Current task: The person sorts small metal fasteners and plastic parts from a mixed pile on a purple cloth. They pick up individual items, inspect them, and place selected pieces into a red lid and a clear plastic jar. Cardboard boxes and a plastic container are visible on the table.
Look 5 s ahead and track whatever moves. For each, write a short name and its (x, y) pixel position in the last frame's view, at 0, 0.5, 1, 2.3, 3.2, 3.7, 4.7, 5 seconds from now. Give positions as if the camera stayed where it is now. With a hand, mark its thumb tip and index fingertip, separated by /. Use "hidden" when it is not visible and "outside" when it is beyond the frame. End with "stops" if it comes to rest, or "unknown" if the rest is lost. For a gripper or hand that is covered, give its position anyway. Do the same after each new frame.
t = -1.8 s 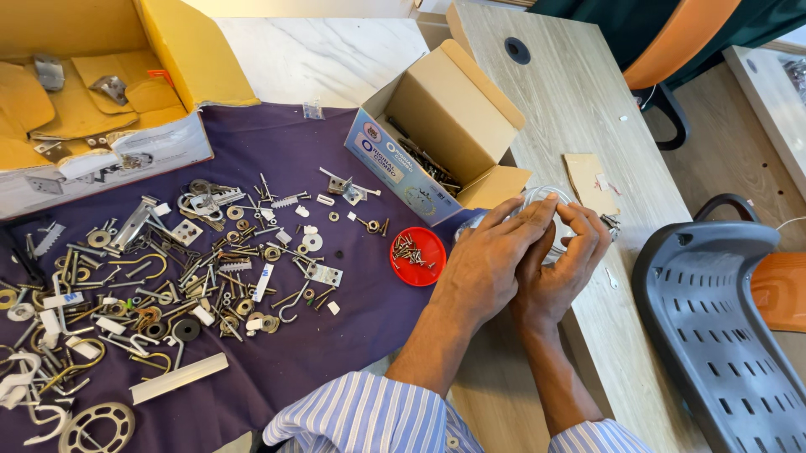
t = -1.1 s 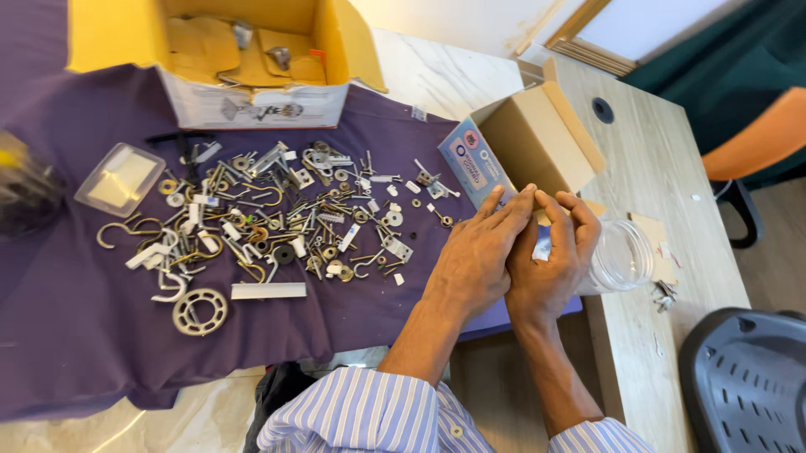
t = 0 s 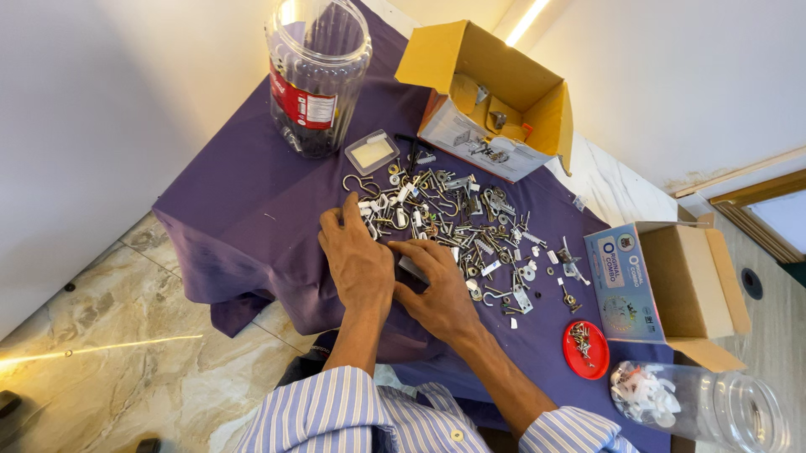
round spoked metal wheel: (390, 242) (392, 218) (398, 210) hidden (406, 230) stops
white plastic hook clip: hidden hidden (375, 222) (391, 210) (519, 257) (688, 325) hidden hidden
left hand: (374, 245)/(352, 193) (356, 219)/(345, 185) (360, 212)/(364, 203) (376, 206)/(375, 185) (512, 250)/(532, 240) (676, 315)/(710, 309) (761, 389)/outside (719, 355)/(743, 344)
right hand: (395, 288)/(395, 245) (386, 240)/(402, 215) (391, 230)/(409, 201) (398, 230)/(403, 205) (517, 270)/(532, 245) (694, 327)/(726, 316) (769, 396)/outside (723, 362)/(756, 358)

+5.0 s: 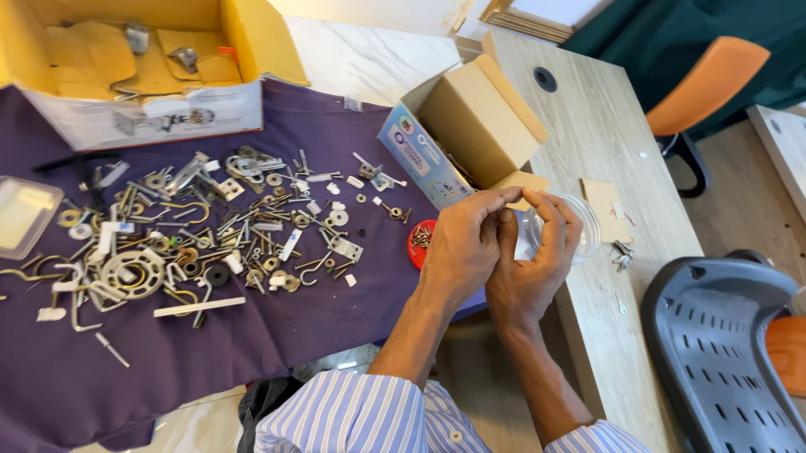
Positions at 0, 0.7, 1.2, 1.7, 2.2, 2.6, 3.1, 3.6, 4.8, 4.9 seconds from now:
round spoked metal wheel: (132, 274) (132, 274) (132, 274) (103, 254) (85, 277) (48, 285) outside stops
left hand: (501, 211)/(515, 187) (187, 256)/(155, 225) (133, 302)/(104, 288) (100, 305)/(51, 275) (93, 312)/(70, 284) (17, 313)/(22, 300) outside (34, 342)/outside (36, 306)/(8, 268) (33, 310)/(5, 271)
right hand: (507, 214)/(528, 196) (235, 250)/(233, 218) (157, 282)/(129, 237) (144, 291)/(114, 223) (116, 301)/(70, 284) (72, 307)/(27, 293) (92, 306)/(68, 242) (126, 293)/(111, 235) (74, 289)/(55, 251) (73, 289)/(53, 250)

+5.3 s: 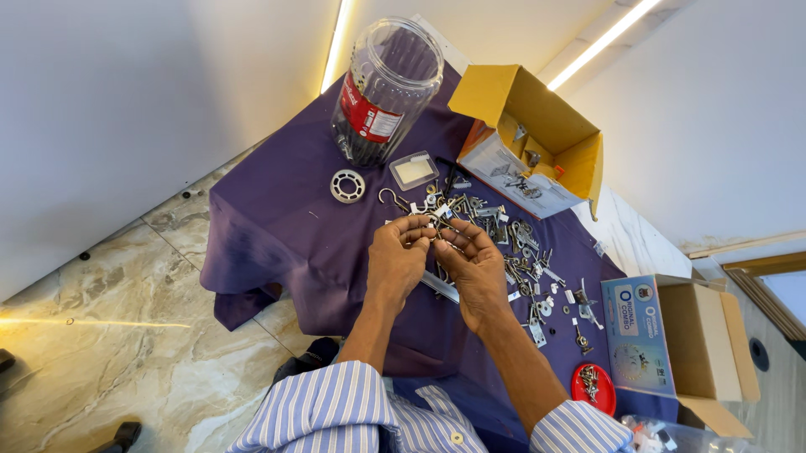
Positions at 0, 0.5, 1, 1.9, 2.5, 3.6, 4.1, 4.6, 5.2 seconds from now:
metal screw hook: (435, 230) (461, 263) (494, 277) (614, 343) (682, 367) hidden hidden hidden hidden
left hand: (428, 237)/(430, 218) (456, 257)/(454, 249) (486, 271)/(495, 261) (619, 329)/(629, 326) (678, 357)/(674, 355) (615, 345)/(640, 341) (553, 286)/(568, 277) (490, 237)/(498, 231) (431, 245)/(430, 218)
right hand: (440, 244)/(451, 223) (472, 274)/(485, 256) (500, 296)/(511, 280) (612, 364)/(609, 359) (669, 387)/(664, 386) (634, 362)/(633, 360) (569, 293)/(566, 288) (507, 244)/(501, 236) (451, 235)/(450, 222)

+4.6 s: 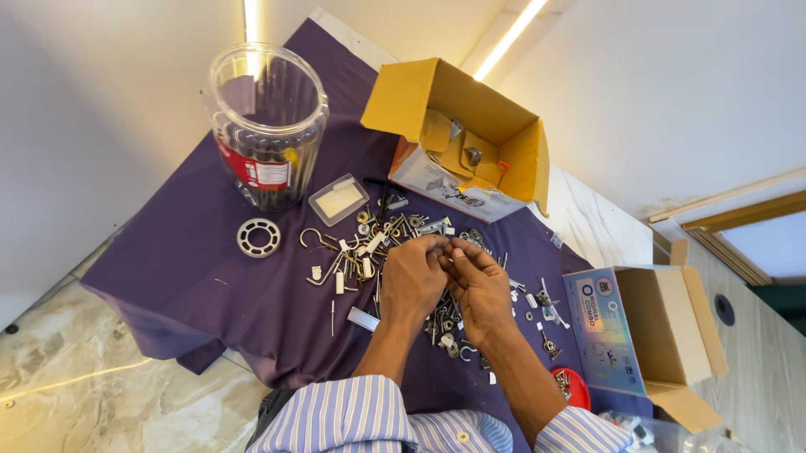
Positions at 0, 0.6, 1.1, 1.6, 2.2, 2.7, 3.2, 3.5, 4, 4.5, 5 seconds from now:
left hand: (434, 252)/(444, 242) (371, 269)/(367, 239) (373, 274)/(373, 250) (373, 276)/(370, 260) (372, 269)/(372, 259) (372, 263)/(369, 258) (373, 262)/(368, 255) (374, 267)/(370, 258) (372, 269)/(368, 250) (370, 266)/(370, 241) (420, 256)/(420, 240)
right hand: (458, 252)/(452, 242) (395, 251)/(393, 236) (388, 247)/(396, 242) (392, 253)/(397, 245) (386, 250)/(393, 245) (384, 254)/(388, 247) (384, 254)/(388, 241) (384, 252)/(391, 246) (384, 247)/(389, 240) (399, 240)/(406, 237) (449, 239)/(446, 249)

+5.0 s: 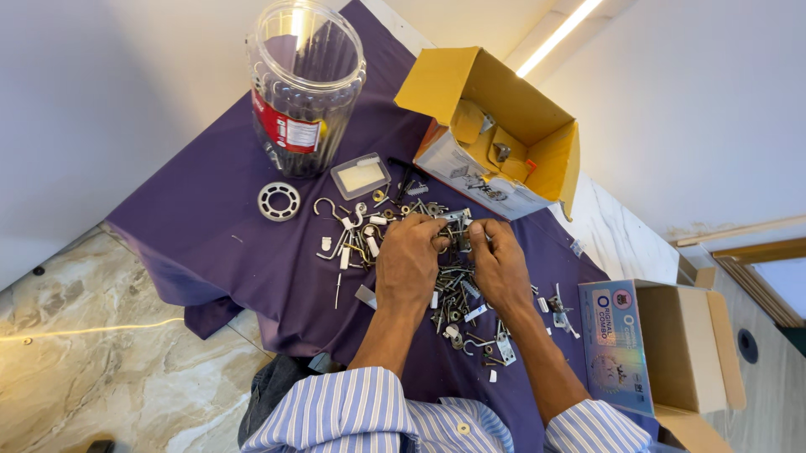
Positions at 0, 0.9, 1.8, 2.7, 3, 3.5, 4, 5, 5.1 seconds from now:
brass screw: (486, 237) (544, 283) (682, 377) hidden hidden hidden hidden hidden hidden
small white plastic piece: hidden hidden hidden (589, 293) (589, 293) hidden hidden (616, 336) (639, 346)
left hand: (442, 238)/(444, 222) (540, 285)/(544, 275) (677, 386)/(680, 351) (557, 307)/(574, 300) (537, 307)/(556, 287) (500, 303)/(524, 276) (494, 301)/(506, 278) (562, 345)/(582, 334) (580, 357)/(603, 346)
right hand: (473, 225)/(468, 235) (561, 276)/(542, 291) (686, 384)/(669, 381) (580, 361)/(589, 346) (559, 362)/(573, 338) (540, 334)/(550, 315) (518, 313)/(528, 298) (578, 351)/(590, 344) (594, 365)/(604, 360)

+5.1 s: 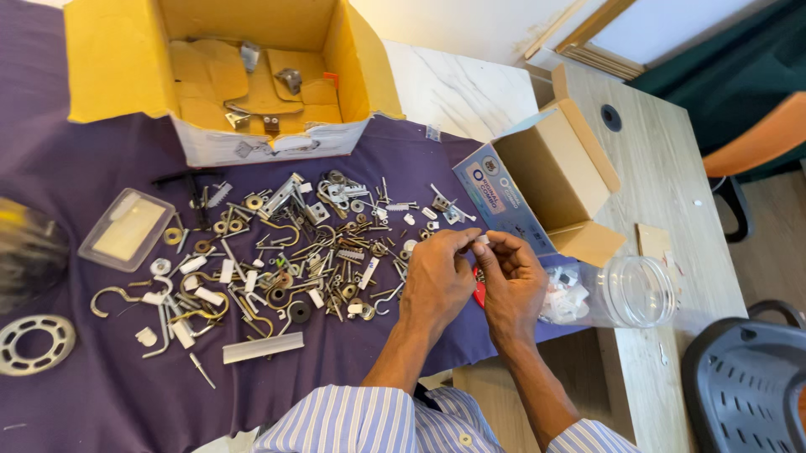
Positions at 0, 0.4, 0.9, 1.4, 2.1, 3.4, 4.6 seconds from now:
left hand: (460, 254)/(477, 229) (568, 256)/(599, 224) (610, 288)/(644, 243) (603, 287)/(641, 244) (592, 303)/(635, 243) (384, 271)/(385, 235) (442, 244)/(445, 201)
right hand: (480, 248)/(487, 236) (590, 246)/(609, 242) (645, 260)/(660, 264) (641, 265)/(668, 264) (636, 266)/(644, 267) (440, 235)/(449, 212) (456, 211)/(453, 205)

